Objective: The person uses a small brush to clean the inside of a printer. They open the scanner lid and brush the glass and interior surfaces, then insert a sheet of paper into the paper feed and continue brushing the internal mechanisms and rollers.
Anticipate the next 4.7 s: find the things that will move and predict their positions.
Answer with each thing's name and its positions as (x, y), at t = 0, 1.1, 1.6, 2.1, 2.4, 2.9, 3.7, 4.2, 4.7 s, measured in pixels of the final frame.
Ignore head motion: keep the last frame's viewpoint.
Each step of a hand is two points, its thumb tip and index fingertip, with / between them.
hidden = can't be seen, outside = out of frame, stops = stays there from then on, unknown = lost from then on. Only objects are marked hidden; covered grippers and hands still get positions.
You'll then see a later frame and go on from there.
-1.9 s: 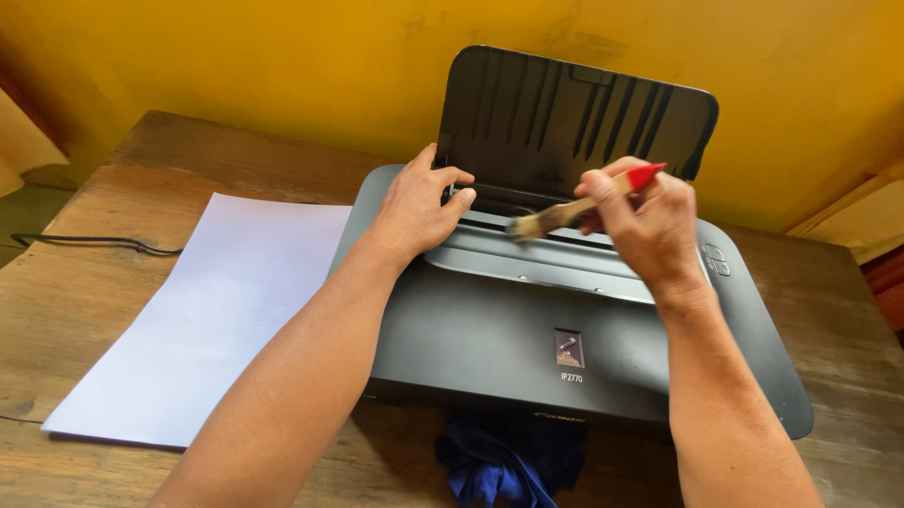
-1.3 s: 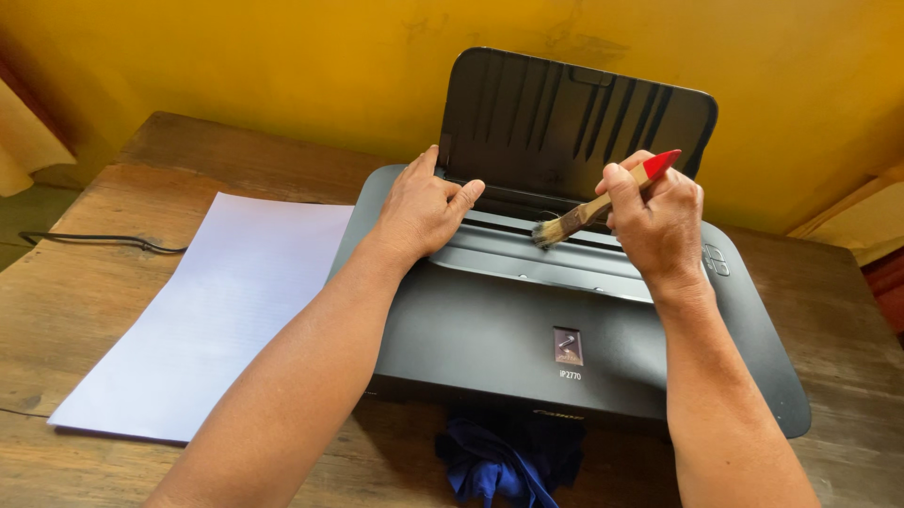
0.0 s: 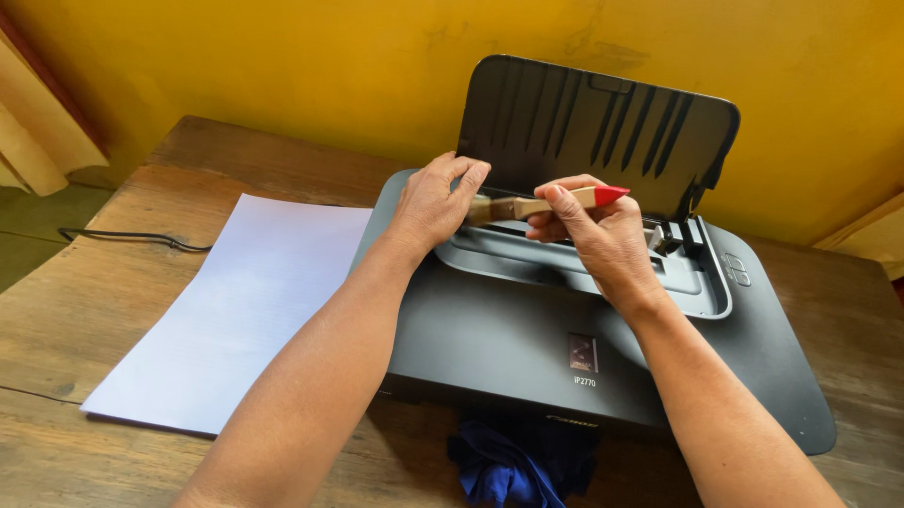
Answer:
red-tipped wooden brush: (545, 205) (740, 241) (730, 234) (729, 235) (717, 243) (693, 241) (697, 247) (702, 249) (672, 247)
left hand: (485, 166)/(483, 166) (526, 231)/(517, 226) (549, 246)/(531, 235) (604, 287)/(571, 237) stops
right hand: (556, 190)/(542, 194) (740, 200)/(738, 232) (725, 199)/(743, 230) (731, 205)/(729, 226) (731, 219)/(712, 238) (698, 223)/(684, 234) (698, 223)/(689, 243) (699, 219)/(697, 245) (673, 232)/(665, 248)

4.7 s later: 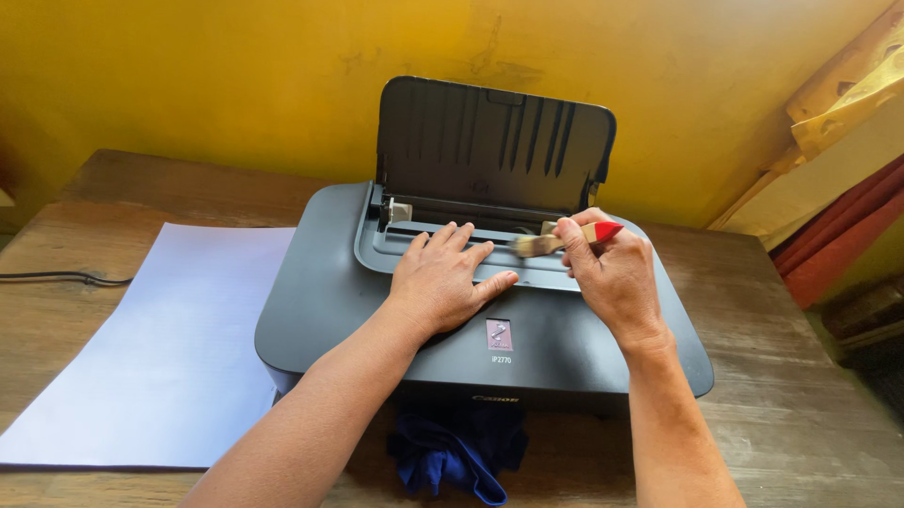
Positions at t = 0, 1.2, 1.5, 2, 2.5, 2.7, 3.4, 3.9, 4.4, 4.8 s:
red-tipped wooden brush: (568, 237) (627, 222) (632, 232) (575, 248) (534, 256) (577, 248) (682, 340) (717, 364) (742, 363) (722, 373)
dark grey printer lid: (486, 294) (486, 294) (486, 294) (486, 294) (486, 294) (486, 294) (486, 294) (500, 311) (511, 311) (528, 284)
left hand: (516, 280)/(488, 244) (514, 281)/(489, 246) (514, 281)/(489, 247) (515, 281)/(488, 247) (457, 319)/(437, 258) (457, 343)/(430, 263) (365, 388)/(313, 288) (359, 397)/(262, 291) (361, 391)/(279, 295) (356, 315)/(265, 222)
right hand: (566, 223)/(563, 239) (625, 201)/(624, 218) (634, 204)/(630, 224) (570, 218)/(575, 239) (535, 238)/(533, 256) (570, 211)/(574, 231) (674, 350)/(680, 333) (735, 373)/(715, 346) (763, 366)/(737, 341) (721, 406)/(719, 363)

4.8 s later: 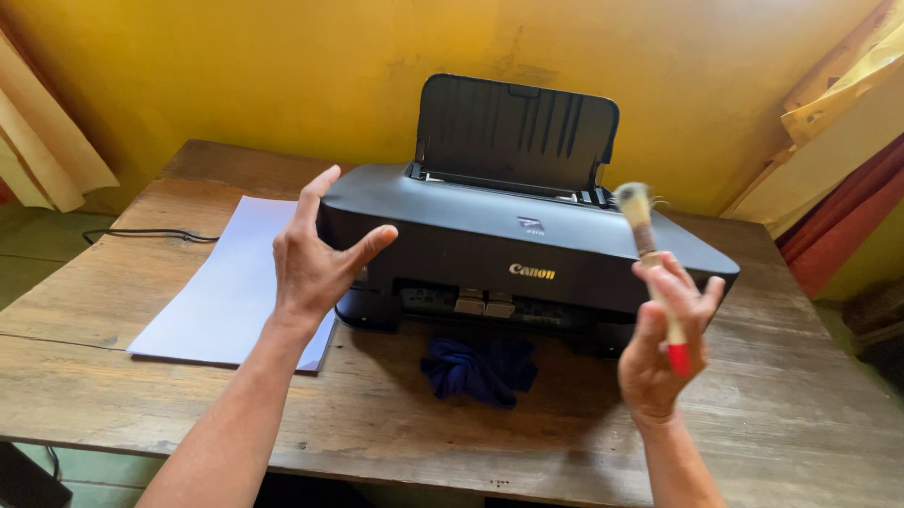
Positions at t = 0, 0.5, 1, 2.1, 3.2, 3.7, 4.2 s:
red-tipped wooden brush: (655, 277) (605, 131) (651, 39) (496, 222) (415, 216) (410, 341) (412, 372)
dark grey printer lid: (523, 226) (547, 134) (527, 89) (523, 104) stops
white paper stack: (246, 279) (246, 279) (246, 279) (246, 279) (246, 279) (266, 275) (279, 281)
left hand: (395, 232)/(335, 168) (287, 111)/(316, 97) (395, 134)/(346, 64) (375, 218)/(348, 181) (343, 213)/(343, 204) (272, 256)/(221, 232) (252, 275)/(208, 261)
right hand: (653, 298)/(655, 272) (590, 163)/(597, 137) (634, 70)/(644, 32) (502, 209)/(497, 217) (410, 204)/(400, 214) (404, 338)/(392, 334) (414, 359)/(403, 332)

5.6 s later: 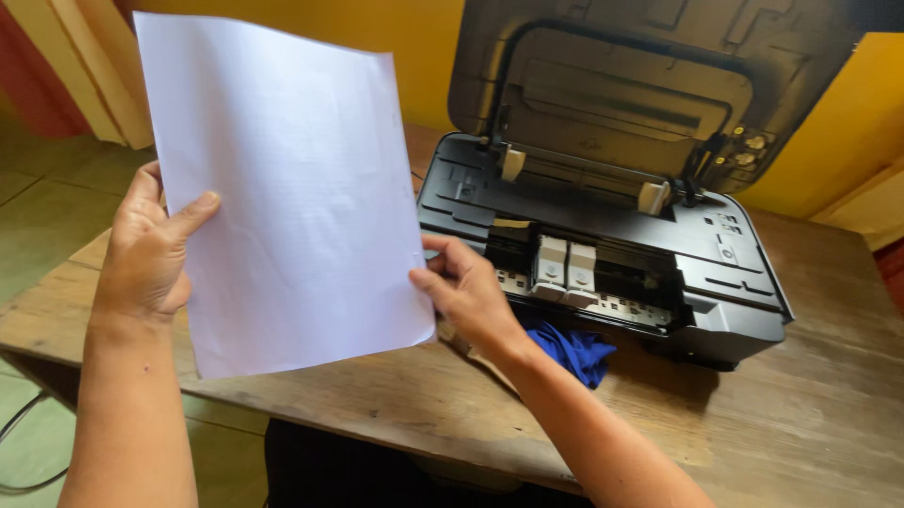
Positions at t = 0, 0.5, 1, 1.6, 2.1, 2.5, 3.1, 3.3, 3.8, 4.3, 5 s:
red-tipped wooden brush: (483, 364) (483, 364) (483, 364) (483, 364) (483, 364) (483, 364) (483, 364) (483, 364) (483, 364) (491, 353) (633, 253)
white paper stack: (290, 195) (609, 86) (657, 66) (652, 78) (660, 82) (659, 83) (645, 83) (640, 80) (634, 107) stops
left hand: (215, 197)/(197, 164) (503, 77)/(502, 31) (556, 64)/(567, 25) (560, 85)/(572, 32) (543, 164)/(555, 72) (540, 184)/(527, 180) (546, 163)/(542, 144) (544, 162)/(543, 135) (547, 186)/(550, 147) (522, 242)/(527, 220) (546, 266)/(563, 247)
right hand: (415, 273)/(412, 243) (671, 164)/(689, 151) (679, 166)/(693, 154) (672, 182)/(685, 176) (679, 179)/(690, 172) (682, 178)/(692, 172) (665, 184)/(675, 178) (671, 187)/(684, 181) (668, 208)/(670, 190) (507, 372)/(501, 350) (646, 273)/(634, 253)

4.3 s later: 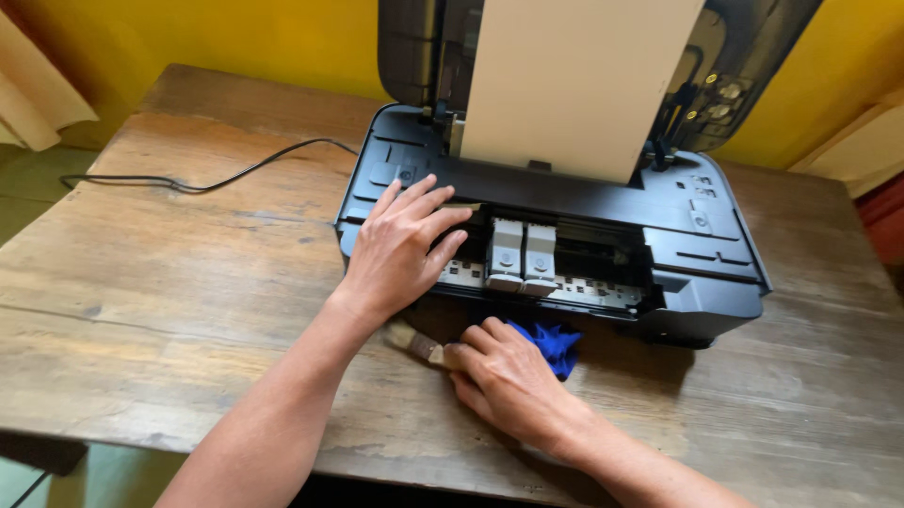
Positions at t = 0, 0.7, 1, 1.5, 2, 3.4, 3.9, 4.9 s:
red-tipped wooden brush: (444, 357) (589, 235) (639, 233) (648, 235) (636, 246) (599, 264) (631, 267) (628, 273)
left hand: (462, 235)/(466, 210) (487, 264)/(504, 242) (522, 318)/(550, 272) (524, 321)/(548, 275) (522, 316)/(547, 274) (520, 319)/(546, 276) (520, 320)/(546, 276) (521, 320)/(544, 300)
right hand: (457, 382)/(449, 358) (601, 262)/(587, 237) (636, 269)/(641, 210) (637, 241)/(636, 222) (650, 240)/(643, 232) (601, 256)/(602, 252) (619, 252)/(621, 260) (622, 249)/(630, 265)

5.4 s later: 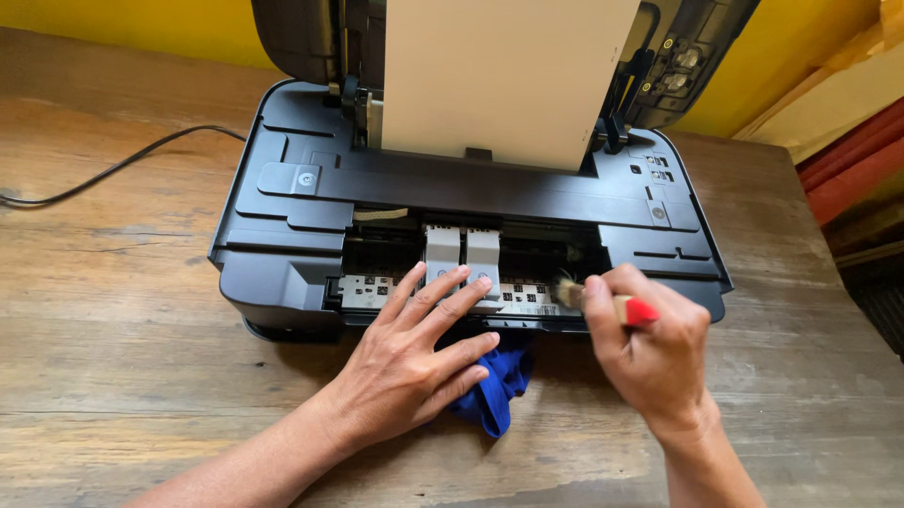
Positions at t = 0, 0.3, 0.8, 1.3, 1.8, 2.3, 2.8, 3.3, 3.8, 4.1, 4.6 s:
red-tipped wooden brush: (603, 302) (592, 312) (618, 312) (570, 300) (453, 278) (404, 296) (416, 267) (489, 247) (554, 243) (557, 240) (579, 246)
left hand: (482, 374)/(492, 341) (478, 374)/(488, 348) (483, 380)/(495, 353) (487, 405)/(501, 381) (481, 406)/(491, 386) (474, 402)/(461, 396) (482, 401)/(481, 387) (477, 384)/(489, 364) (463, 353)/(483, 315) (459, 354)/(483, 314) (460, 358)/(484, 321)
right hand: (587, 277)/(584, 298) (579, 297)/(574, 312) (625, 284)/(600, 300) (587, 286)/(565, 291) (433, 266)/(441, 270) (390, 285)/(397, 289) (397, 276)/(404, 268) (478, 245)/(476, 238) (551, 228)/(549, 228) (560, 224)/(554, 228) (577, 223)/(561, 233)

